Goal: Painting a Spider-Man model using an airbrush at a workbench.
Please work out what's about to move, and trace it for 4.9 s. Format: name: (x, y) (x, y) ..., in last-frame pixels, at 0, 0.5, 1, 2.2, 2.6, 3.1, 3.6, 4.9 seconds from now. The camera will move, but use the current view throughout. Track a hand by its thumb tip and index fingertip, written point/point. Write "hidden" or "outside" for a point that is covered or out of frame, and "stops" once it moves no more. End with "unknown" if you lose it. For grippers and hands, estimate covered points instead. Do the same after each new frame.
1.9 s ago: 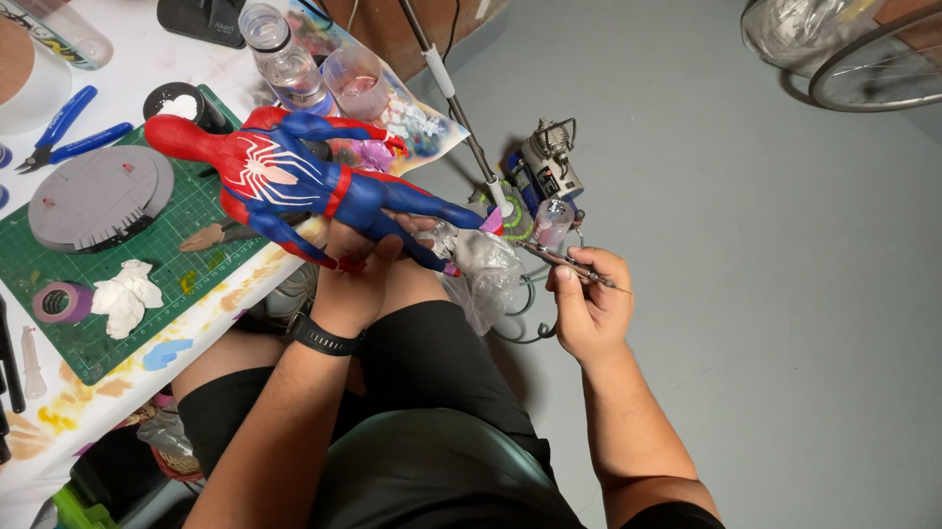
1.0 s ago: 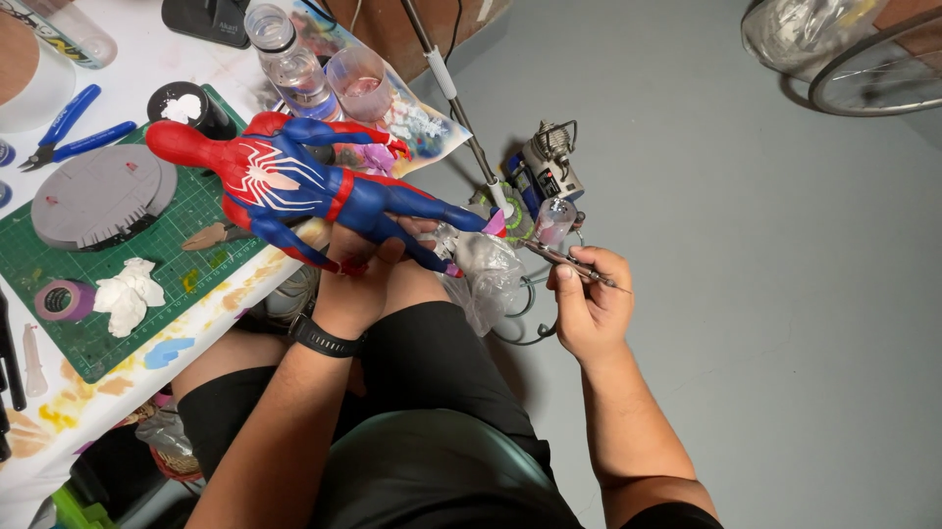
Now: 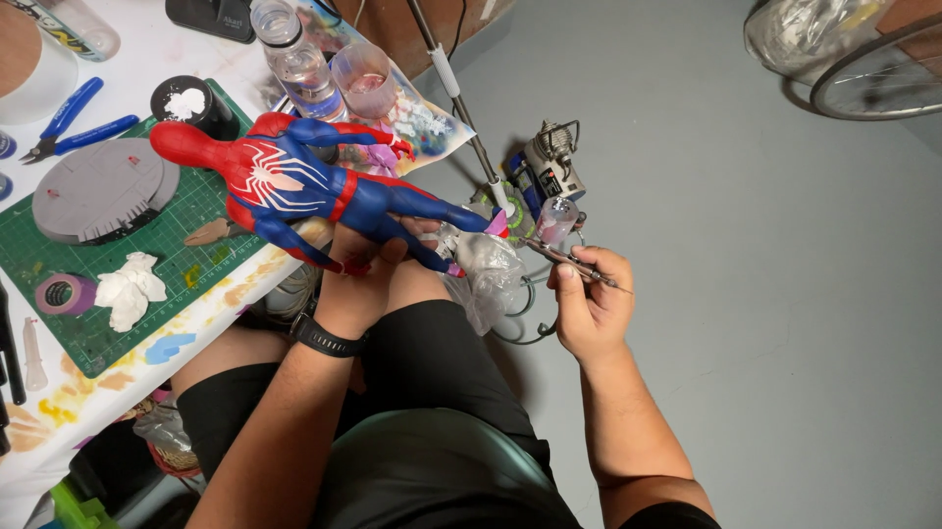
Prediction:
left hand: (430, 232)/(422, 222) (426, 232)/(424, 218) (403, 232)/(414, 235) (406, 231)/(419, 230) (408, 230)/(421, 231) (415, 227)/(431, 226) (408, 227)/(421, 230) (414, 235)/(429, 233)

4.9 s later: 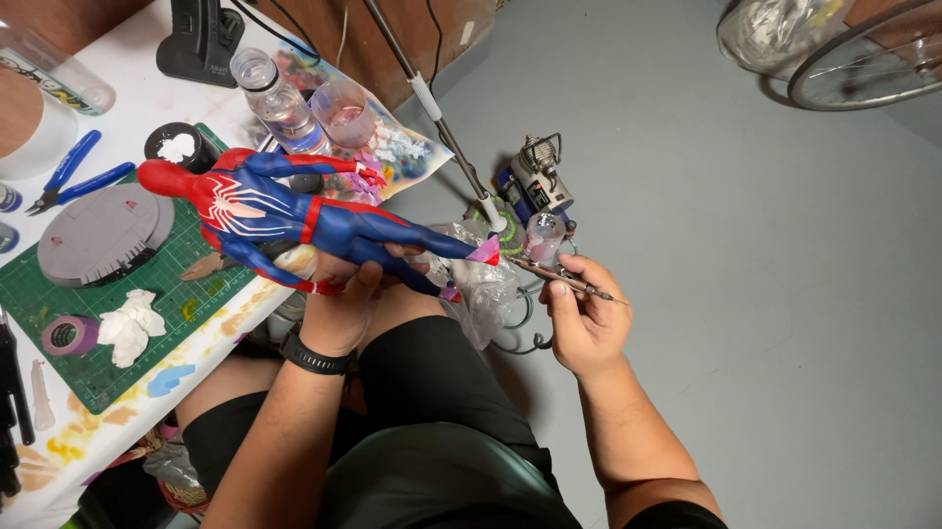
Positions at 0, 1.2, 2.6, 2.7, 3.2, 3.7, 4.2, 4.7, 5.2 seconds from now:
red and blue Spider-Man figure: (302, 217) (302, 206) (295, 284) (295, 288) (348, 249) (372, 89) (394, 79) (408, 88) (390, 150)
silver airbrush with clear paint cup: (559, 278) (560, 279) (547, 302) (546, 303) (572, 295) (608, 291) (613, 291) (611, 285) (578, 265)
left hand: (391, 251)/(407, 248) (387, 252)/(400, 253) (364, 293)/(360, 280) (365, 286)/(362, 274) (399, 250)/(401, 236) (440, 168)/(420, 171) (448, 136)/(437, 142) (462, 151)/(453, 150) (453, 191)/(455, 178)
right hand: (559, 281)/(565, 262) (563, 284)/(573, 278) (551, 318)/(549, 315) (550, 318)/(550, 314) (576, 308)/(589, 303) (615, 299)/(622, 282) (619, 299)/(626, 280) (617, 295)/(625, 276) (583, 270)/(587, 254)

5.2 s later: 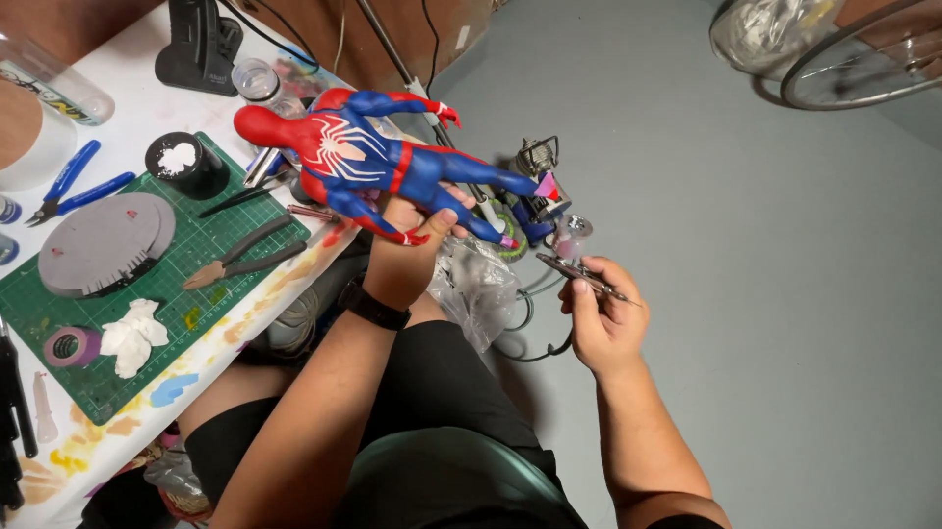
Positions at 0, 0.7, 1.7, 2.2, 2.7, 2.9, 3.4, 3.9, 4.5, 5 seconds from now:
red and blue Spider-Man figure: (390, 165) (393, 163) (391, 163) (392, 163) (394, 163) (393, 162) (397, 154) (403, 150) stops
silver airbrush with clear paint cup: (578, 275) (567, 272) (567, 272) (566, 272) (567, 274) (566, 273) (562, 273) stops
left hand: (453, 204)/(455, 190) (454, 205)/(449, 189) (452, 205)/(447, 186) (452, 206)/(447, 189) (453, 206)/(448, 189) (453, 205)/(448, 188) (460, 201)/(441, 183) stops
right hand: (584, 281)/(588, 264) (570, 274)/(576, 261) (571, 276)/(578, 263) (570, 277)/(578, 264) (573, 280)/(580, 267) (572, 280)/(580, 267) (567, 277)/(570, 261) (566, 279)/(572, 265) stops

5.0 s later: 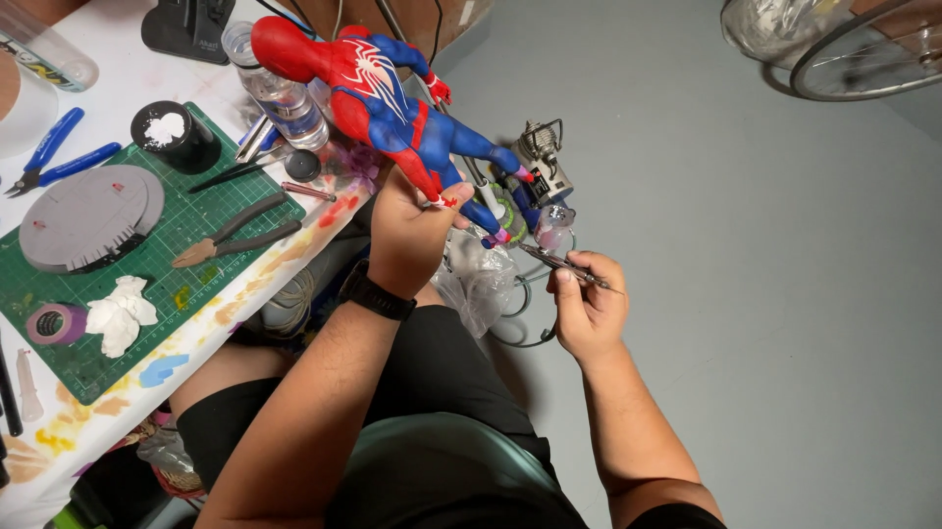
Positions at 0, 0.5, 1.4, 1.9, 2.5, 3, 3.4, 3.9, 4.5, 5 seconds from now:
red and blue Spider-Man figure: (408, 125) (407, 125) (408, 126) (410, 125) (410, 122) (409, 121) (400, 151) (361, 225) (374, 285) (372, 282)
silver airbrush with clear paint cup: (562, 264) (560, 267) (561, 268) (562, 267) (563, 267) (562, 268) (576, 271) (591, 279) (590, 273) (587, 272)
left hand: (464, 185)/(442, 167) (464, 185)/(441, 166) (463, 185)/(440, 168) (468, 182)/(447, 165) (464, 177)/(442, 159) (469, 182)/(445, 161) (470, 194)/(466, 167) (447, 242)/(442, 227) (462, 269)/(440, 228) (455, 291)/(439, 248)
right hand: (566, 270)/(574, 256) (563, 272)/(571, 259) (564, 275)/(573, 262) (566, 274)/(574, 261) (566, 275)/(575, 263) (566, 275)/(575, 262) (579, 276)/(585, 257) (594, 285)/(599, 267) (592, 280)/(602, 264) (588, 280)/(600, 266)

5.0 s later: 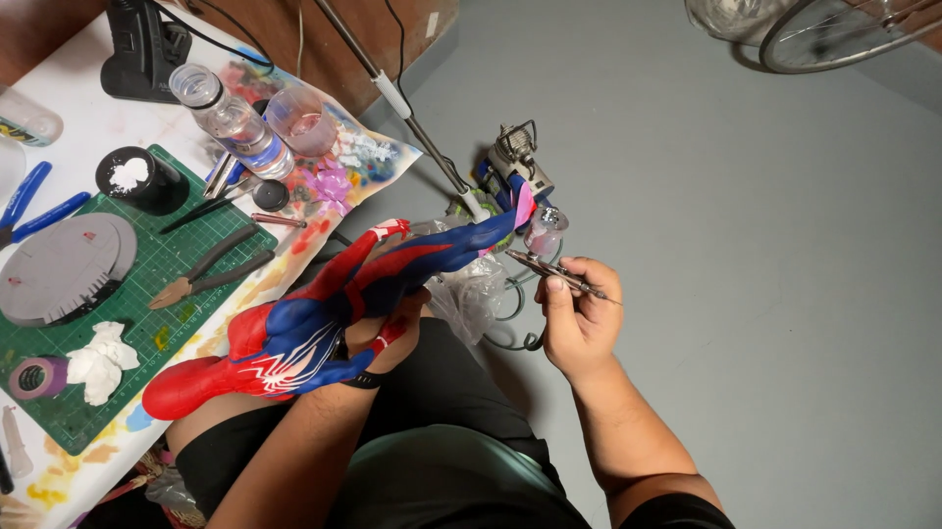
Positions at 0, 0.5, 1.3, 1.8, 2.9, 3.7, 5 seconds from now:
red and blue Spider-Man figure: (347, 301) (350, 315) (435, 423) (433, 432) stops
left hand: (432, 302)/(412, 261) (440, 323)/(419, 281) (446, 377)/(451, 371) (449, 383)/(452, 376) stops
right hand: (557, 279)/(566, 264) (567, 277)/(577, 255) (571, 271)/(572, 252) (559, 265)/(554, 248) (552, 262)/(547, 247) stops

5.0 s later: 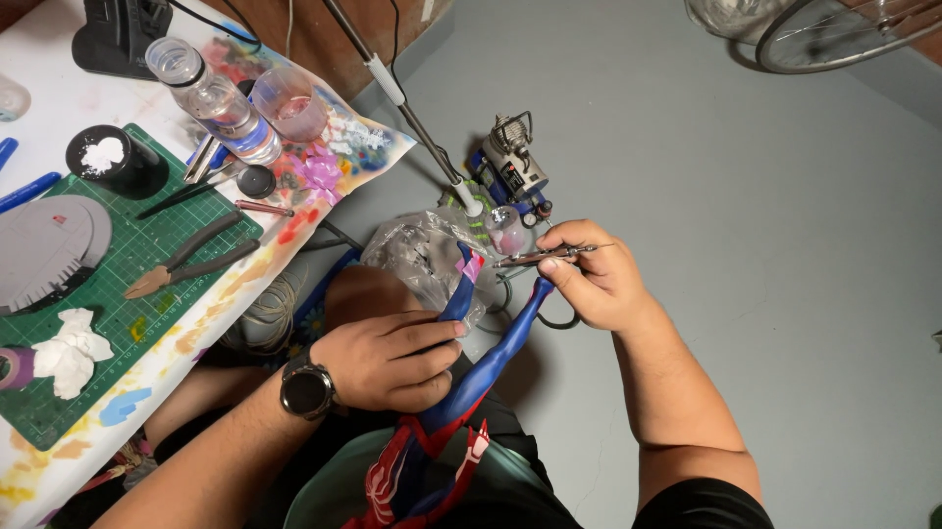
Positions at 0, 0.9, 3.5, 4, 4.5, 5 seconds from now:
red and blue Spider-Man figure: (428, 433) (426, 434) (315, 371) (414, 444) stops
silver airbrush with clear paint cup: (543, 256) (543, 253) (602, 247) (579, 239) (568, 242) (568, 241)
left hand: (445, 385)/(447, 377) (445, 383)/(445, 377) (380, 324)/(392, 283) (441, 375)/(439, 382) (444, 367)/(436, 377) (444, 363)/(436, 374)
right hand: (547, 258)/(543, 244) (550, 255)/(547, 241) (612, 256)/(608, 233) (596, 244)/(584, 221) (586, 248)/(579, 229) (583, 247)/(581, 228)

